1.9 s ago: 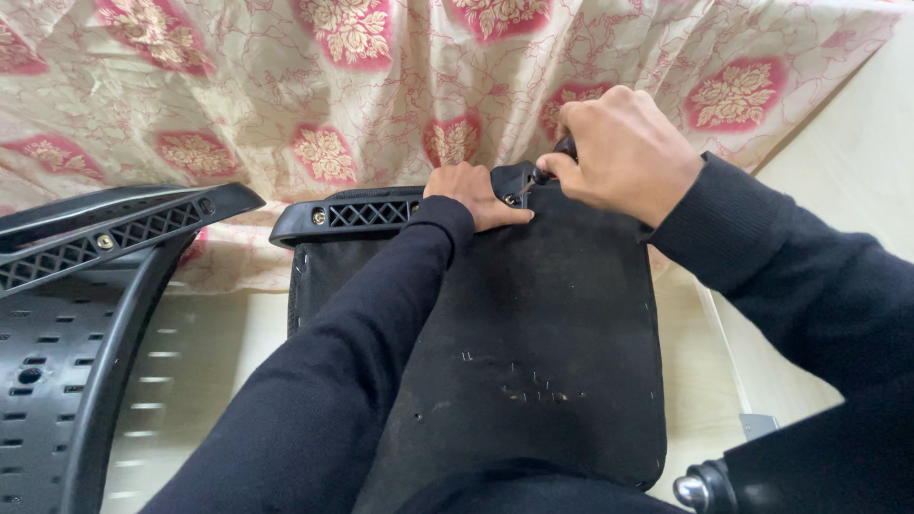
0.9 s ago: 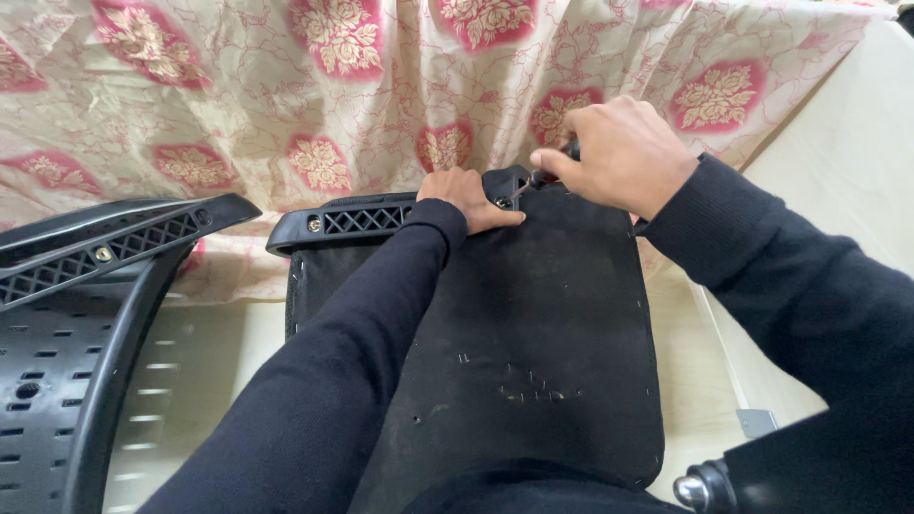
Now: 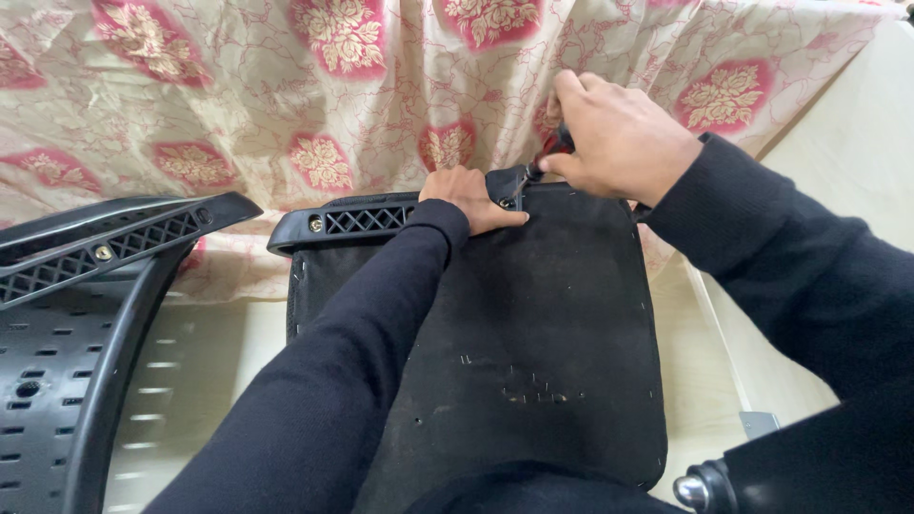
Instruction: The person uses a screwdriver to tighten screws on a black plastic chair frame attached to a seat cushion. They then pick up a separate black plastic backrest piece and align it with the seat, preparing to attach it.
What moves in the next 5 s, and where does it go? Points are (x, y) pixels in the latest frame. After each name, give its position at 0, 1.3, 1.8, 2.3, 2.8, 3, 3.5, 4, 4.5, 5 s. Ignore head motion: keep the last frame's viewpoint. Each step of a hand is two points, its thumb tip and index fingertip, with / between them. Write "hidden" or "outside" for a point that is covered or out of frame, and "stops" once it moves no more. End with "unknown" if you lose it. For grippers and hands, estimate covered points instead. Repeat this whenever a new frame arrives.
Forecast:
screwdriver with red and black handle: (543, 161) (535, 177) (534, 166) (529, 167) (534, 159) (528, 167) stops
right hand: (543, 162)/(570, 106) (532, 157)/(589, 153) (568, 167)/(536, 137) (552, 168)/(535, 130) (528, 167)/(550, 108) (557, 169)/(529, 138) (516, 155)/(569, 144) (527, 167)/(523, 128) (519, 160)/(557, 138) (536, 179)/(526, 117)

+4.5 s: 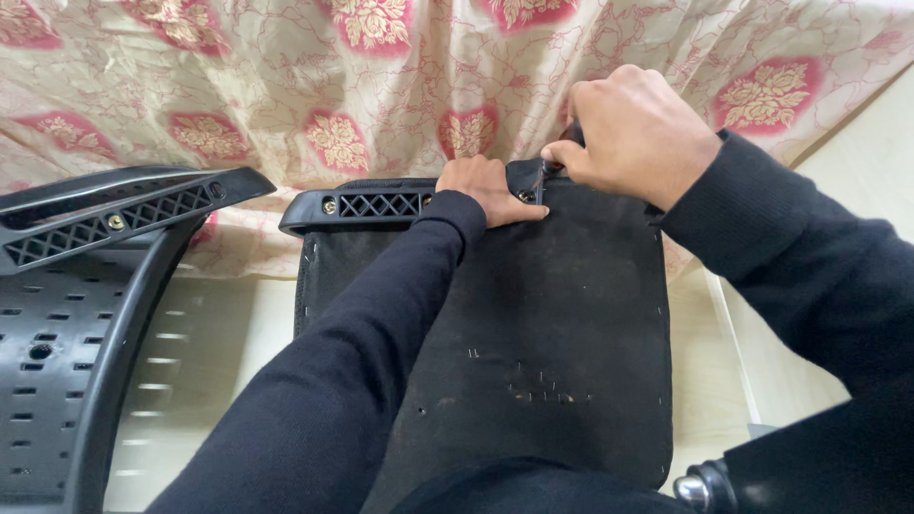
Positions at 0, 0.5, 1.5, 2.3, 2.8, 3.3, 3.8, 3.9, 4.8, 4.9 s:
screwdriver with red and black handle: (554, 161) (558, 157) (557, 167) (560, 161) (556, 153) (558, 156) (563, 176) (564, 178) (564, 193) (567, 194)
right hand: (549, 150)/(590, 129) (566, 171)/(560, 105) (549, 148)/(604, 140) (564, 153)/(583, 123) (562, 160)/(570, 108) (551, 127)/(600, 112) (581, 189)/(606, 164) (579, 187)/(616, 171) (578, 188)/(615, 189) (583, 181)/(622, 190)

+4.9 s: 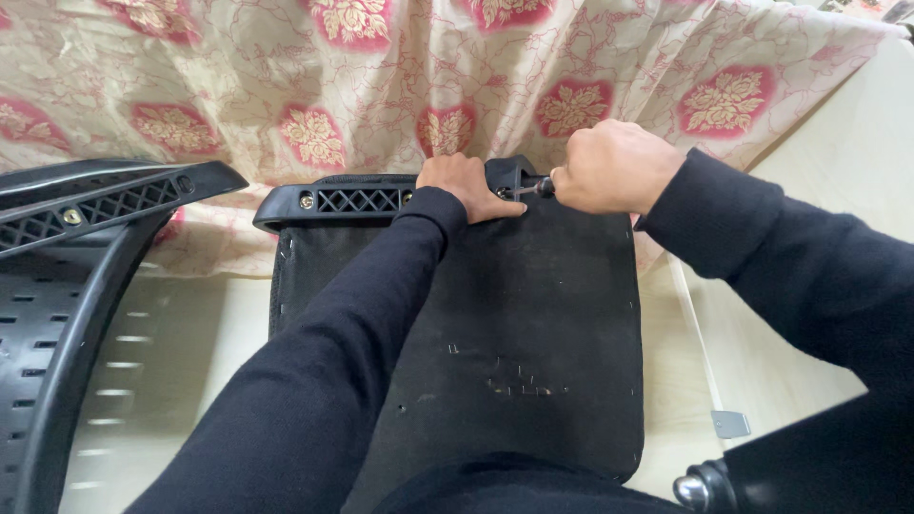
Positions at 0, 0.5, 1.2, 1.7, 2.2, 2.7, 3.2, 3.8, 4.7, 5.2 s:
screwdriver with red and black handle: (544, 187) (546, 172) (533, 175) (548, 150) (570, 174) (567, 184) (568, 177) (570, 172) (564, 174) (561, 178)
left hand: (521, 213)/(469, 188) (528, 215)/(472, 185) (525, 188)/(507, 180) (519, 191)/(515, 174) (548, 172)/(555, 171) (554, 195)/(547, 180) (530, 220)/(485, 157) (538, 227)/(478, 202) (576, 189)/(565, 179) (555, 169)/(549, 194)
right hand: (559, 174)/(595, 183) (557, 186)/(566, 158) (548, 160)/(577, 160) (510, 160)/(517, 152) (546, 136)/(563, 157) (557, 127)/(560, 194) (584, 126)/(553, 191) (573, 118)/(557, 159) (587, 113)/(559, 155) (605, 99)/(554, 165)

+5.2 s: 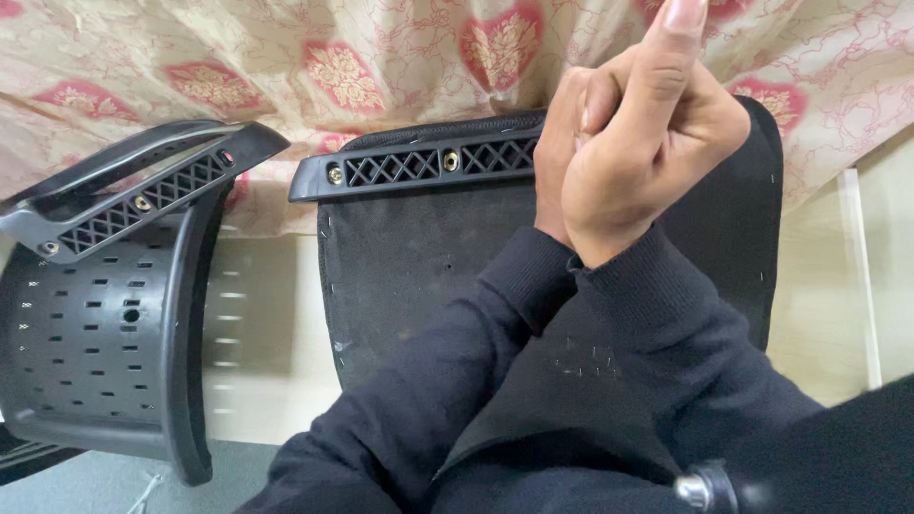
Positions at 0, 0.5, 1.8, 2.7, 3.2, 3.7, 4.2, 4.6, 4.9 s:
screwdriver with red and black handle: (618, 140) (614, 145) (635, 92) (632, 116) (603, 95) (626, 160) (636, 311) stops
left hand: (618, 105)/(608, 142) (626, 157)/(623, 98) (602, 142)/(557, 70) (544, 182)/(471, 118) (541, 186)/(464, 125) (529, 181)/(459, 118) (501, 294)/(453, 233) (436, 277)/(385, 247) (276, 280)/(316, 285)
right hand: (691, 23)/(598, 134) (568, 82)/(604, 174) outside/(637, 105) (670, 13)/(648, 127) outside/(615, 85) (667, 54)/(625, 156) (555, 258)/(573, 276) stops

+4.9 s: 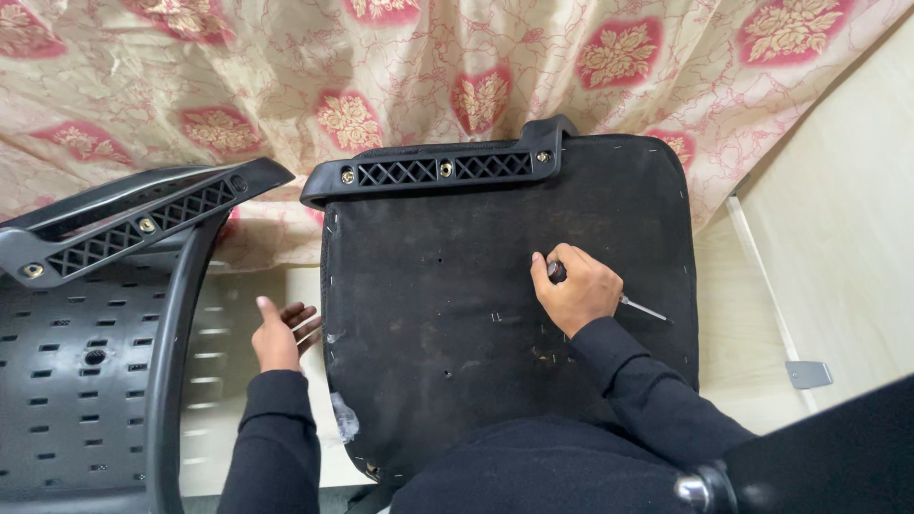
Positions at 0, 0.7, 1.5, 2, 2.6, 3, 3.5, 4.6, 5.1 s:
left hand: (266, 298)/(303, 306) (339, 318)/(330, 314) (334, 315)/(327, 306) (328, 308)/(329, 300) (333, 301)/(328, 292) (319, 300)/(324, 290) (315, 300)/(315, 297) (352, 308)/(359, 300) (352, 315)/(353, 300)

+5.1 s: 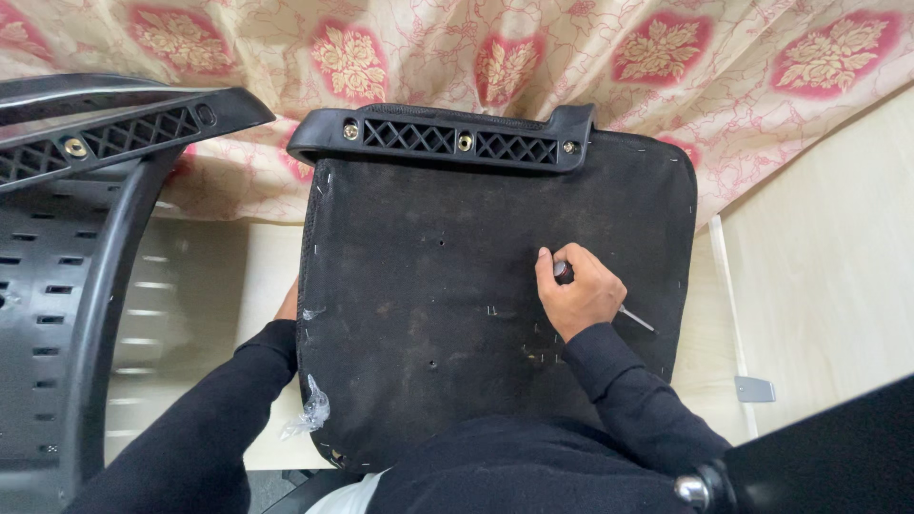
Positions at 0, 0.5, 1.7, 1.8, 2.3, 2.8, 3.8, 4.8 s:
screwdriver with red and black handle: (604, 297) (606, 297) (604, 298) (604, 297) (554, 246) (554, 254) (529, 185) (507, 159)
small brass screw: hidden hidden (260, 263) (259, 245) (500, 235) (494, 222) (473, 143) (468, 143)
left hand: (330, 273)/(331, 256) (336, 279)/(345, 271) (264, 260)/(255, 255) (265, 249)/(252, 231) (491, 242)/(504, 210) (484, 212)/(486, 184) (466, 190)/(422, 127) (470, 185)/(434, 129)
right hand: (546, 250)/(558, 270) (547, 249)/(559, 268) (545, 250)/(557, 267) (544, 249)/(555, 267) (513, 234)/(509, 235) (505, 229)/(502, 222) (480, 150)/(483, 146) (469, 143)/(480, 132)

